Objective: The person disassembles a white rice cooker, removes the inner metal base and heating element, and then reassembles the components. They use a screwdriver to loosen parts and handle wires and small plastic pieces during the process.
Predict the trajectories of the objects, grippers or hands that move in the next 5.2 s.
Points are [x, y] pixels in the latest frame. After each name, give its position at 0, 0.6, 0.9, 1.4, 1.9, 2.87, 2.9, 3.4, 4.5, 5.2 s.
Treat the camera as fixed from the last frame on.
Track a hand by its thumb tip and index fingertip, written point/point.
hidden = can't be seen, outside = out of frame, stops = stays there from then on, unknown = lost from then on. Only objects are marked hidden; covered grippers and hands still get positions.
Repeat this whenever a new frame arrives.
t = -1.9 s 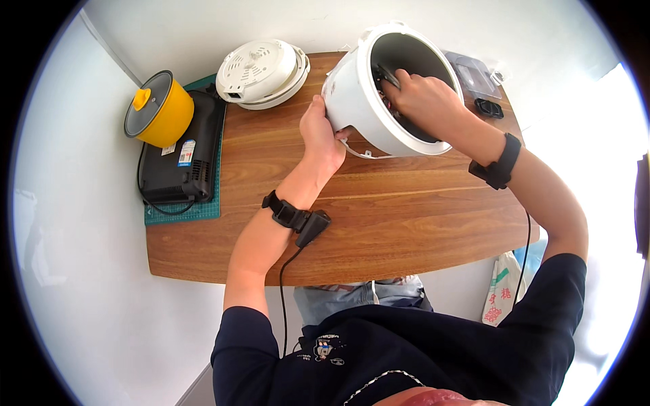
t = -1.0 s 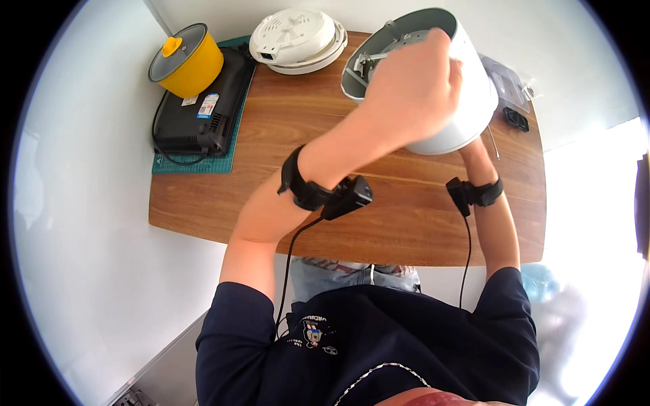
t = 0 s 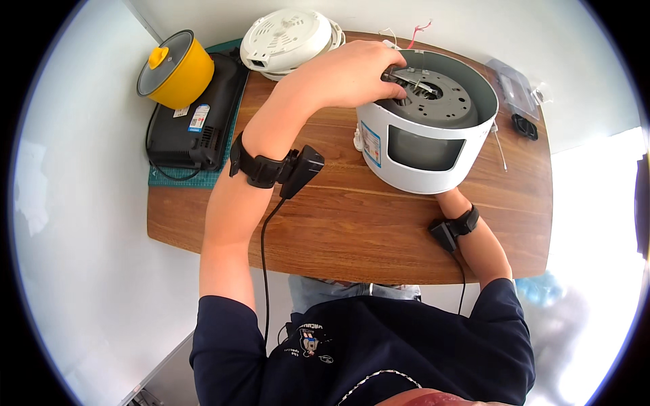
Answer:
white rice cooker body with grey metal interior: [427, 120] [427, 125] [428, 127] [429, 134] [431, 138] [414, 153] [414, 154] [404, 152] [405, 158] [407, 159]
metal switch lever with white tab: [406, 81] [415, 94] [414, 99] [417, 104] [421, 107] [402, 128] [403, 129] [388, 130] [390, 139] [378, 148]
left hand: [398, 89]/[401, 62] [407, 89]/[398, 82] [406, 98]/[397, 92] [410, 101]/[400, 95] [415, 106]/[405, 101] [400, 127]/[395, 118] [399, 127]/[394, 119] [385, 131]/[378, 123] [389, 135]/[377, 114] [377, 173]/[384, 116]
right hand: [390, 154]/[381, 141] [391, 160]/[383, 146] [394, 163]/[387, 148] [404, 177]/[399, 156] [419, 225]/[424, 189] [452, 108]/[437, 87] [453, 110]/[438, 86] [464, 148]/[466, 99] [411, 145]/[399, 123] [407, 145]/[396, 135]

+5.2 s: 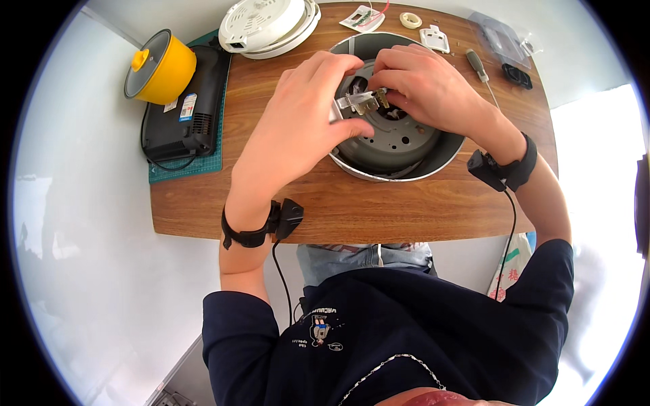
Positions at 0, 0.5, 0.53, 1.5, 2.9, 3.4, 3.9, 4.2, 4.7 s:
white rice cooker body with grey metal interior: [391, 108] [386, 108] [386, 108] [386, 107] [379, 115] [376, 114] stops
metal switch lever with white tab: [360, 101] [363, 106] [362, 107] [363, 114] [337, 128] [342, 124] stops
left hand: [362, 125]/[357, 67] [313, 124]/[310, 115] [315, 127]/[313, 119] [331, 132]/[338, 130] [313, 141]/[317, 129] [307, 141]/[314, 133] [305, 144]/[307, 137] stops
right hand: [391, 96]/[377, 87] [400, 90]/[384, 87] [400, 91]/[383, 88] [408, 101]/[397, 94] [383, 115]/[360, 110] [419, 58]/[403, 41] [408, 93]/[406, 78] [404, 120]/[408, 108] [402, 118]/[405, 110]

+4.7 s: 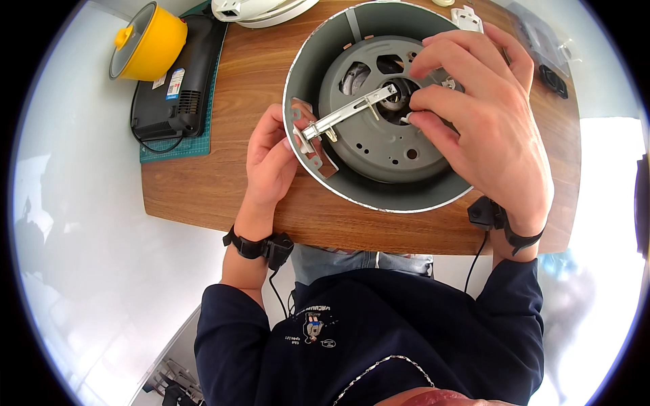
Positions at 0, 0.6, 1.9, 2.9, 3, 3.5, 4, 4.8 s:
metal switch lever with white tab: [346, 113] [346, 112] [349, 115] [348, 115] [349, 116] [340, 116] stops
left hand: [296, 136]/[302, 126] [294, 138]/[301, 124] [294, 146]/[301, 129] [299, 146]/[307, 129] [300, 146]/[307, 129] [303, 133]/[312, 115] [304, 125]/[306, 104] [325, 127]/[318, 88]
right hand: [427, 117]/[433, 108] [434, 106]/[437, 92] [438, 103]/[435, 92] [412, 111]/[413, 105] [416, 111]/[409, 100] [385, 107]/[366, 93] [352, 125]/[322, 107] [355, 116]/[343, 111]

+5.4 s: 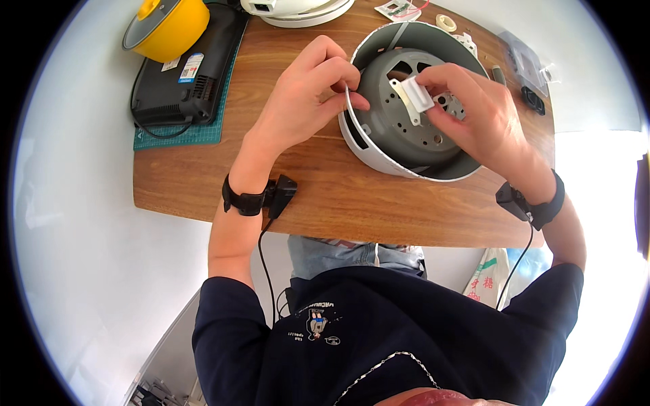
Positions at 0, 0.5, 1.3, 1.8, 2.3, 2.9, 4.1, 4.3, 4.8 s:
metal switch lever with white tab: [416, 95] [449, 78] [453, 85] [464, 89] [467, 96] [455, 104] [431, 107] [423, 116] [412, 122]
left hand: [347, 99]/[354, 87] [336, 89]/[360, 84] [338, 99]/[361, 88] [337, 100]/[362, 89] [336, 99]/[362, 88] [419, 93]/[436, 57] [399, 105]/[426, 98] [398, 120]/[423, 108] [393, 127]/[414, 114]
right hand: [433, 104]/[424, 85] [462, 86]/[441, 44] [444, 95]/[443, 70] [483, 74]/[476, 68] [494, 89]/[484, 79] [476, 110]/[475, 91] [469, 117]/[471, 93] [466, 117]/[467, 94] [453, 124]/[451, 103]

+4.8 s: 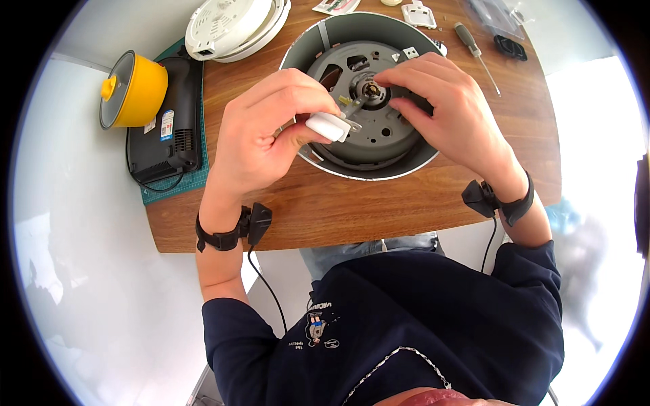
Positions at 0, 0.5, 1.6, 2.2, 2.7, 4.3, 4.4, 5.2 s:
white rice cooker body with grey metal interior: [363, 96] [365, 96] [369, 97] [369, 97] [369, 97] [344, 94] stops
metal switch lever with white tab: [340, 118] [350, 100] [338, 53] [350, 56] [366, 60] [392, 133] [392, 133] [400, 126]
left hand: [327, 129]/[335, 111] [342, 108]/[342, 88] [325, 32]/[324, 34] [330, 31]/[336, 38] [334, 38]/[348, 40] [299, 73]/[300, 40] [305, 68]/[313, 43] [348, 50]/[355, 50]
right hand: [398, 99]/[386, 79] [394, 99]/[378, 79] [406, 71]/[390, 45] [360, 98]/[357, 48] [373, 73]/[364, 46] [404, 129]/[391, 136] [404, 128]/[392, 135] [413, 120]/[404, 128]

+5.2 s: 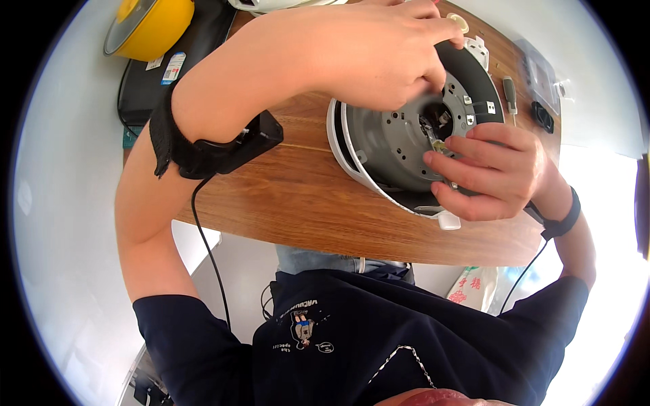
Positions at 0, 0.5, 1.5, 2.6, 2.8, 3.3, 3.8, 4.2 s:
white rice cooker body with grey metal interior: [416, 122] [425, 122] [422, 121] [435, 139] [434, 143] [420, 155] [418, 153] [408, 159]
metal switch lever with white tab: [443, 173] [444, 171] [453, 172] [472, 117] [469, 122] [451, 127] [455, 158] [446, 170]
left hand: [434, 79]/[434, 77] [389, 67]/[422, 42] [304, 97]/[347, 100] unknown
right hand: [455, 171]/[448, 178] [456, 179]/[449, 180] [454, 158]/[455, 158] [466, 123]/[465, 102] [465, 130]/[468, 113] [447, 143]/[456, 111] [456, 167]/[457, 118] [444, 188]/[455, 152]

